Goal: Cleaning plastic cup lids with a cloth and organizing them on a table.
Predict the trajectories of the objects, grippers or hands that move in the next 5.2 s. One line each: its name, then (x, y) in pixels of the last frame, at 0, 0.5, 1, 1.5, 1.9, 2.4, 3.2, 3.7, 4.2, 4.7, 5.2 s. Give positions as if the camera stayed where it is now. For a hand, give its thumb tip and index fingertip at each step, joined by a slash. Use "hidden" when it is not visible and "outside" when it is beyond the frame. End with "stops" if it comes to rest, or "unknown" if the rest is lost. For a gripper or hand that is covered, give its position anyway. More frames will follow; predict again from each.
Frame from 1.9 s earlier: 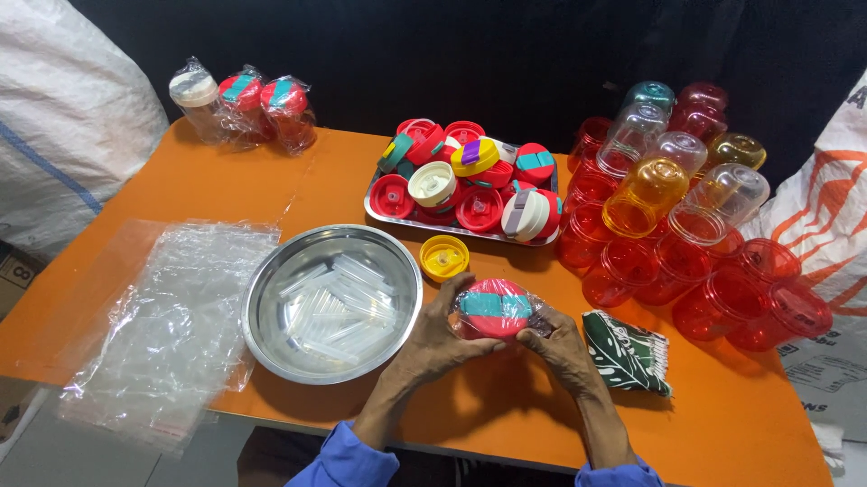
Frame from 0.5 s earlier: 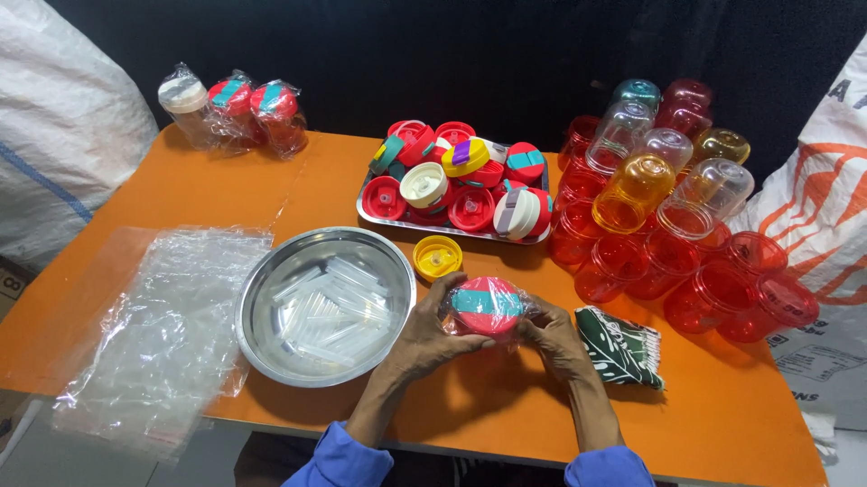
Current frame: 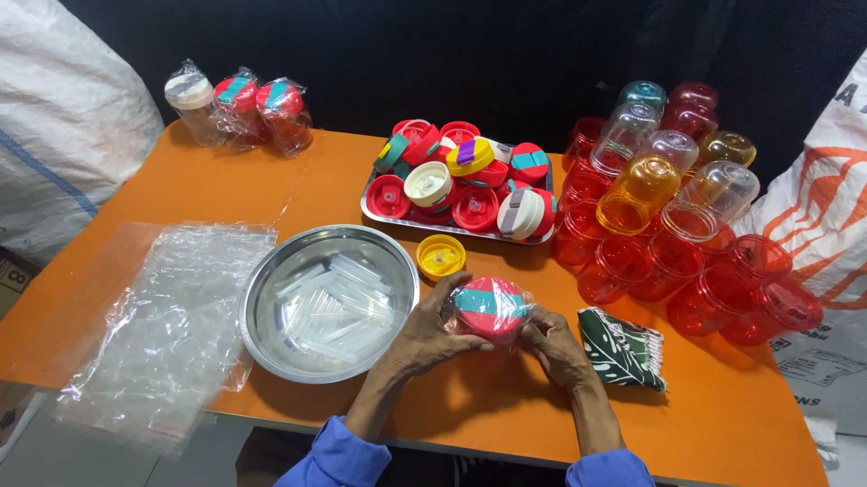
red lidded cup in clear plastic wrap: (490, 313) (491, 313) (495, 315) (501, 316) (499, 316) (498, 310) (461, 272) (379, 219) (309, 137) (315, 127) (327, 119)
left hand: (490, 349)/(470, 277) (489, 348)/(467, 276) (495, 346)/(472, 257) (497, 353)/(492, 280) (498, 356)/(482, 263) (503, 346)/(448, 259) (486, 301)/(428, 247) (414, 247)/(337, 199) (343, 153)/(274, 129) (341, 135)/(278, 112) (351, 127)/(287, 114)
right hand: (508, 327)/(509, 341) (496, 336)/(500, 328) (496, 359)/(502, 330) (482, 363)/(495, 325) (481, 350)/(499, 318) (493, 343)/(512, 311) (467, 304)/(479, 268) (429, 316)/(471, 247) (438, 308)/(460, 282) (435, 312)/(456, 289) (431, 310)/(453, 295)

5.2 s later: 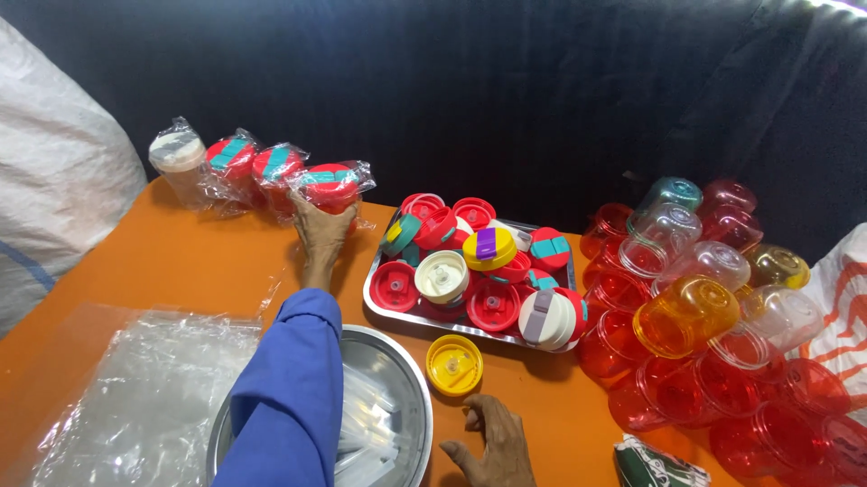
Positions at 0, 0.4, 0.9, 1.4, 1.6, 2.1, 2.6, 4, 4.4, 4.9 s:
left hand: (357, 204)/(287, 186) (354, 209)/(290, 196) (351, 231)/(292, 213) (354, 244)/(340, 254) (346, 234)/(340, 240) (352, 227)/(341, 227) (355, 234)/(340, 221) (347, 241)/(342, 229) (343, 243)/(342, 237) (342, 247)/(345, 249)

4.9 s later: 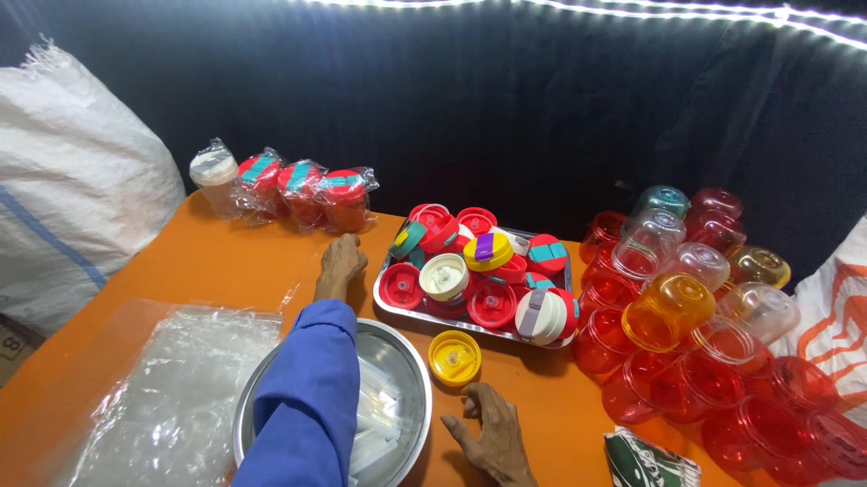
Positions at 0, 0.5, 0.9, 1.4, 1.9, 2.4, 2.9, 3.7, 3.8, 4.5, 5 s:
amber transparent plastic cup: (668, 311) (668, 311) (668, 311) (668, 311) (668, 311) (668, 311) (668, 311) (667, 309) (665, 309) (649, 360) (515, 444)
left hand: (353, 253)/(356, 254) (379, 262)/(371, 270) (419, 298)/(404, 308) (481, 384)/(482, 373) (500, 425)/(504, 416) (494, 427)/(494, 396) (530, 412)/(522, 375) (610, 394)/(619, 351) (609, 394)/(617, 354) (594, 431)/(557, 375) (551, 482)/(499, 417)
right hand: (444, 413)/(462, 400) (466, 404)/(466, 406) (489, 397)/(468, 403) (489, 397)/(480, 402) (506, 393)/(500, 401) (505, 399)/(498, 393) (624, 354)/(630, 341) (640, 300)/(712, 286) (640, 300)/(709, 290) (687, 361)/(717, 339) (566, 447)/(531, 448)

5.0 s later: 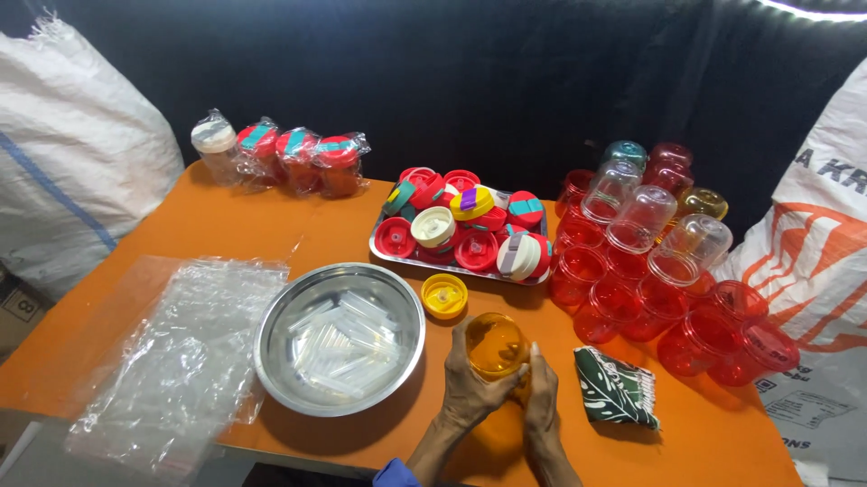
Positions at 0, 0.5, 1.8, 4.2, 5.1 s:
amber transparent plastic cup: (497, 352) (490, 357) (508, 361) (485, 394) (490, 397)
green and white patterned cloth: (616, 388) (616, 388) (562, 349) hidden hidden
left hand: (524, 364)/(482, 319) (514, 366)/(470, 324) (519, 392)/(497, 343) (476, 342)/(476, 345) (472, 344)/(471, 360)
right hand: (538, 346)/(510, 351) (514, 355)/(507, 357) (569, 355)/(573, 337) unknown

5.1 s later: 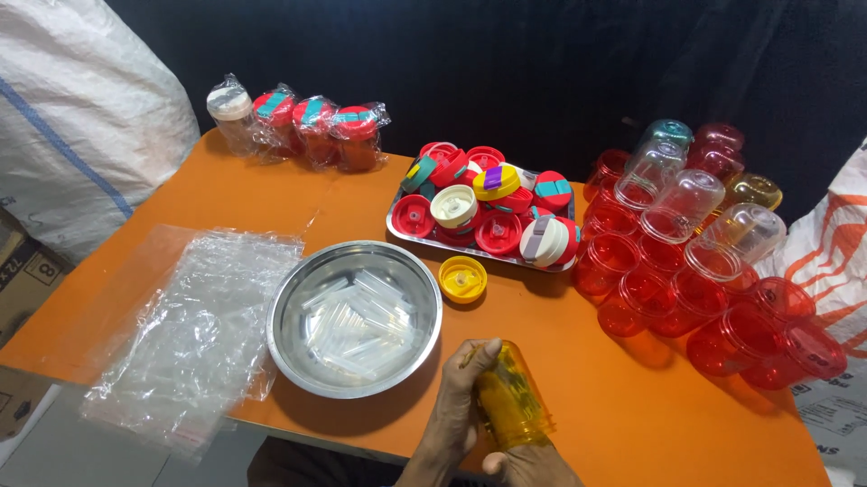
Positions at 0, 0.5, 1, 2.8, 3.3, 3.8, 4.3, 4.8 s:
amber transparent plastic cup: (509, 395) (491, 388) (488, 392) (495, 385) (512, 378) (510, 380) (494, 365) (502, 373)
green and white patterned cloth: hidden (489, 389) (485, 390) hidden hidden hidden (506, 428) (543, 369)
left hand: (494, 339)/(491, 355) (455, 336)/(473, 363) (449, 346)/(497, 350) (463, 336)/(503, 347) (484, 345)/(508, 349) (492, 345)/(524, 362) (459, 329)/(513, 346) (464, 330)/(523, 340)

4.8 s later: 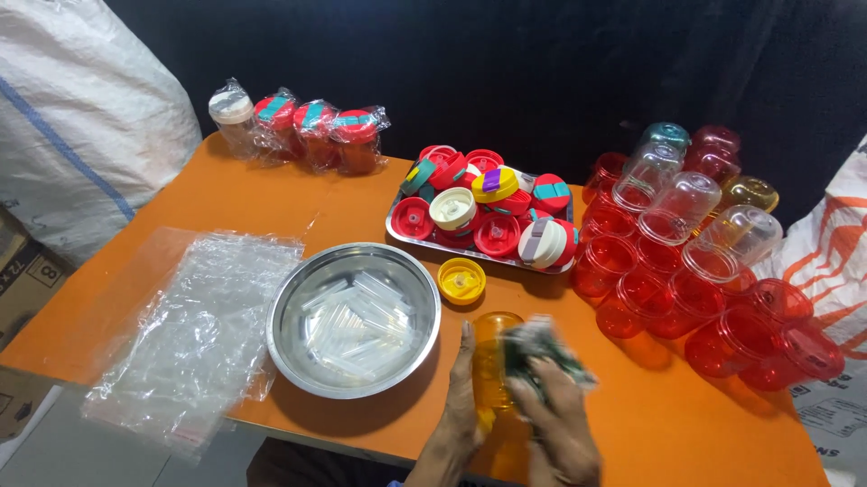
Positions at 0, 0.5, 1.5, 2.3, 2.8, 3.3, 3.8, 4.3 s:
amber transparent plastic cup: (501, 365) (513, 387) (510, 380) (486, 371) (493, 382) (496, 396) (487, 383) (483, 403)
green and white patterned cloth: (542, 360) (512, 317) (526, 331) (519, 358) (517, 370) (495, 349) (522, 377) (493, 388)
left hand: (464, 323)/(522, 333) (490, 337)/(535, 332) (492, 358)/(531, 352) (458, 344)/(488, 339) (472, 330)/(499, 342) (470, 336)/(517, 331) (461, 331)/(494, 340) (473, 336)/(511, 338)
right hand: (521, 419)/(522, 382) (518, 357)/(498, 326) (545, 338)/(515, 327) (491, 397)/(509, 323) (520, 402)/(505, 356) (516, 378)/(478, 338) (493, 417)/(513, 362) (489, 467)/(472, 367)

